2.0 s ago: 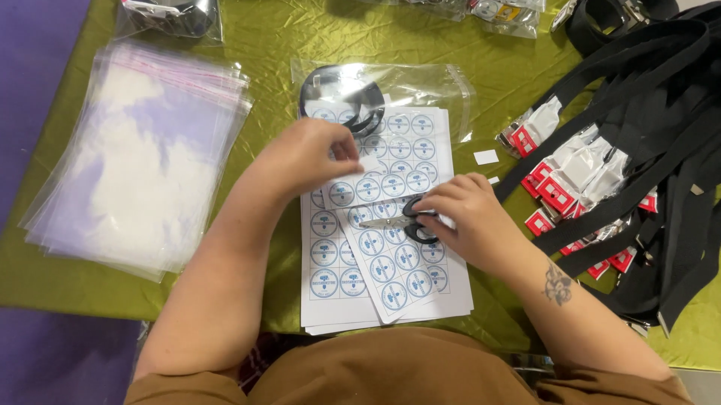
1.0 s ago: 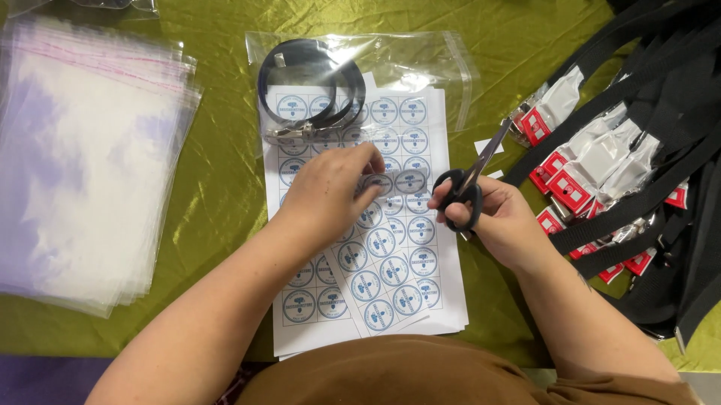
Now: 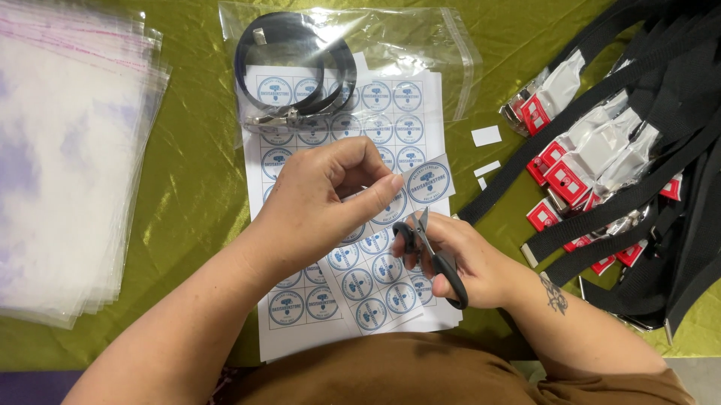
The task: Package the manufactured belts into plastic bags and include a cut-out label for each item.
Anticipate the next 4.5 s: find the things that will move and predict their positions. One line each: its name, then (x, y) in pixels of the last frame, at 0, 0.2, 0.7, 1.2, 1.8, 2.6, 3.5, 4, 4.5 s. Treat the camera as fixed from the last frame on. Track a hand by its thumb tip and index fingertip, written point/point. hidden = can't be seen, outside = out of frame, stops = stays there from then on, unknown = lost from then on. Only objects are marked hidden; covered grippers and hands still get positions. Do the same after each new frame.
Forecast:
black-handled scissors: (428, 250) (428, 249) (428, 247) (427, 245) (422, 235) (420, 228) (416, 230) (414, 230) (417, 206)
strip of blue logo labels: (372, 214) (373, 215) (375, 216) (374, 217) (370, 216) (370, 214) (362, 229) (346, 239) (350, 241)
single square blue logo label: hidden hidden hidden hidden hidden hidden (422, 182) (420, 185) (402, 145)
left hand: (401, 185)/(379, 200) (403, 185)/(381, 202) (405, 186)/(383, 203) (405, 185)/(383, 202) (403, 179)/(384, 196) (402, 177)/(383, 193) (390, 204)/(424, 194) (386, 207)/(432, 176) (380, 159)/(405, 129)
right hand: (442, 288)/(398, 251) (439, 283)/(398, 249) (438, 282)/(398, 250) (437, 279)/(400, 252) (426, 266)/(412, 259) (414, 254)/(418, 255) (409, 260)/(420, 253) (407, 256)/(424, 253) (426, 233)/(440, 195)

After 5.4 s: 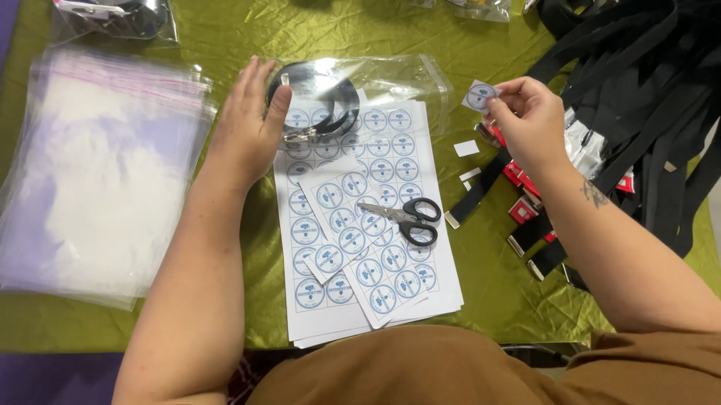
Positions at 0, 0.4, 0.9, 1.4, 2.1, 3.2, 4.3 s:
single square blue logo label: (480, 97) (418, 95) (342, 147) (318, 159) (310, 163) hidden hidden
clear bag with coiled black belt: (332, 99) (326, 97) (323, 123) (318, 129) (317, 130) (313, 133) (315, 98)
left hand: (289, 89)/(273, 66) (309, 175)/(284, 77) (310, 178)/(297, 87) (312, 181)/(299, 91) (309, 183)/(295, 89) (308, 183)/(299, 91) (288, 105)/(254, 86)
right hand: (491, 101)/(492, 92) (428, 102)/(427, 96) (363, 151)/(356, 139) (342, 156)/(331, 149) (336, 164)/(324, 155) (343, 171)/(307, 162) (364, 107)/(364, 112)

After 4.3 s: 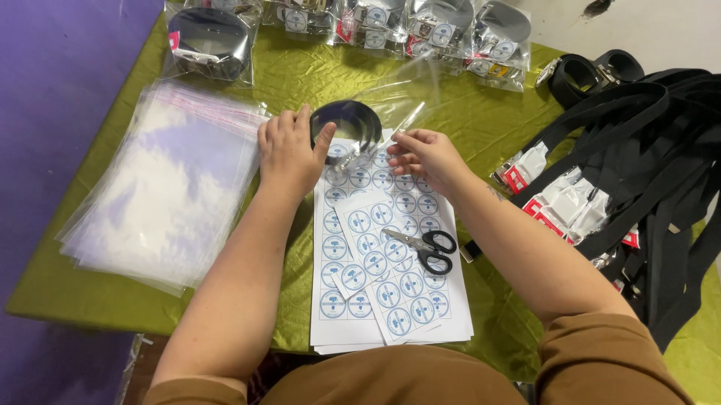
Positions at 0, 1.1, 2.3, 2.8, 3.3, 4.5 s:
clear bag with coiled black belt: (358, 124) (374, 130) (368, 132) (365, 133) (361, 143) (367, 155)
left hand: (335, 127)/(307, 112) (327, 108)/(326, 112) (323, 102)/(320, 99) (319, 100)/(325, 87) (316, 101)/(323, 100) (325, 115)/(363, 135)
right hand: (396, 136)/(395, 141) (442, 119)/(439, 118) (435, 118)/(450, 115) (427, 128)/(432, 110) (432, 129)/(432, 128) (397, 144)/(394, 147)

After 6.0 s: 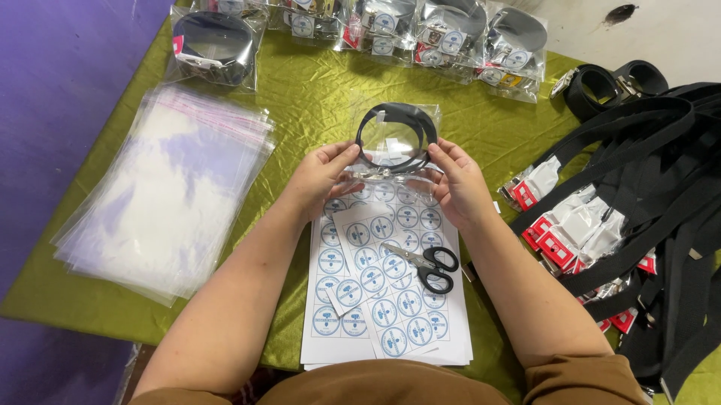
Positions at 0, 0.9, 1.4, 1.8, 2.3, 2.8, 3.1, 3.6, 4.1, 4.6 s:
clear bag with coiled black belt: (394, 142) (371, 103) outside (224, 30) (235, 33) (261, 34) (239, 35) stops
black belt with red-tagged buckle: (577, 143) (577, 143) (577, 143) (577, 143) (577, 143) (577, 143) (577, 143) (581, 142) (586, 140) (608, 128)
left hand: (357, 145)/(358, 146) (345, 121)/(335, 113) (199, 4)/(199, 1) (191, 31)/(181, 21) outside (266, 12)/outside (386, 125)/(369, 94) (400, 174)/(396, 154) (402, 177)/(401, 165) (408, 177)/(404, 165)
right hand: (431, 147)/(427, 142) (431, 142)/(416, 145) (428, 145)/(415, 146) (428, 140)/(415, 141) (429, 141)/(417, 142) (420, 149)/(410, 148) (418, 149)/(407, 147) (566, 142)/(557, 145) (528, 194)/(559, 209) (570, 154)/(576, 157)

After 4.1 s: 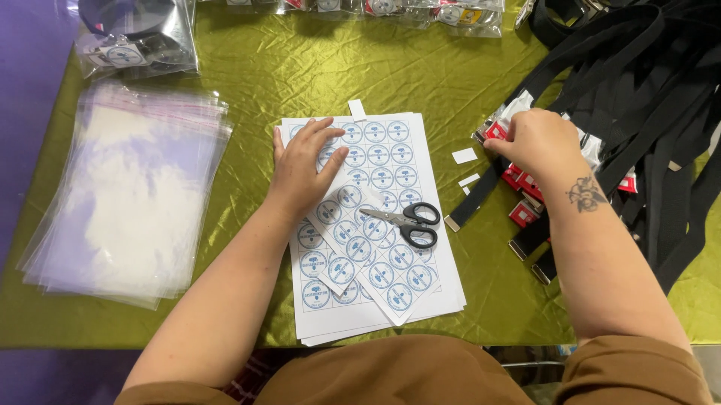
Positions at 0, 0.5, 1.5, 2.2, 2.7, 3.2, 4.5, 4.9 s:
black belt with red-tagged buckle: (543, 74) (563, 56) (435, 104) (410, 134) (446, 146) (447, 154) (422, 151) (368, 132)
left hand: (345, 149)/(345, 136) (350, 147)/(347, 135) (350, 176)/(358, 134) (342, 169)/(326, 111) (316, 143)/(306, 114) (362, 170)/(368, 151) (320, 142)/(315, 126) (287, 135)/(289, 140)
right hand: (488, 143)/(520, 153) (523, 92)/(530, 94) (375, 164)/(374, 132) (394, 142)/(395, 147) (373, 154)/(373, 142) (358, 175)/(363, 170) (378, 144)/(377, 138) (391, 132)/(385, 126)

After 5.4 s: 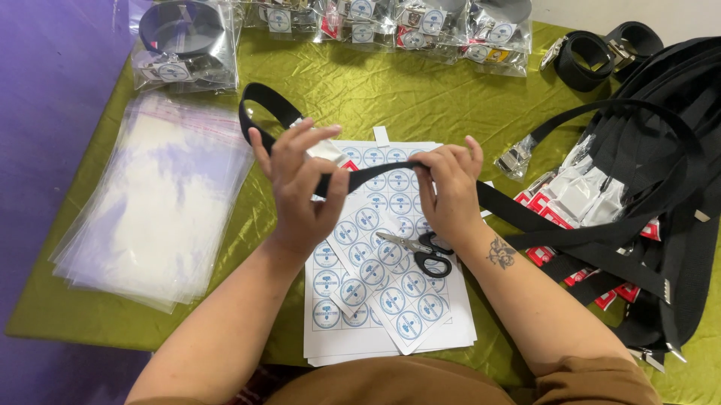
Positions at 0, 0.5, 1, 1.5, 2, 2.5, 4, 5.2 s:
black belt with red-tagged buckle: (372, 173) (365, 202) (342, 210) (343, 216) (361, 222) (378, 202) (380, 202) (376, 185)
left hand: (347, 170)/(339, 179) (385, 205)/(378, 206) (414, 253)/(394, 257) (410, 240)/(397, 241) (390, 227)/(390, 224) (367, 201)/(362, 188) (383, 205)/(376, 202) (377, 203)/(378, 193)
right hand: (418, 166)/(410, 159) (421, 164)/(409, 159) (458, 158)/(431, 155) (421, 187)/(421, 145) (471, 174)/(467, 169) (451, 154)/(436, 138) (397, 210)/(391, 203) (426, 198)/(417, 197)

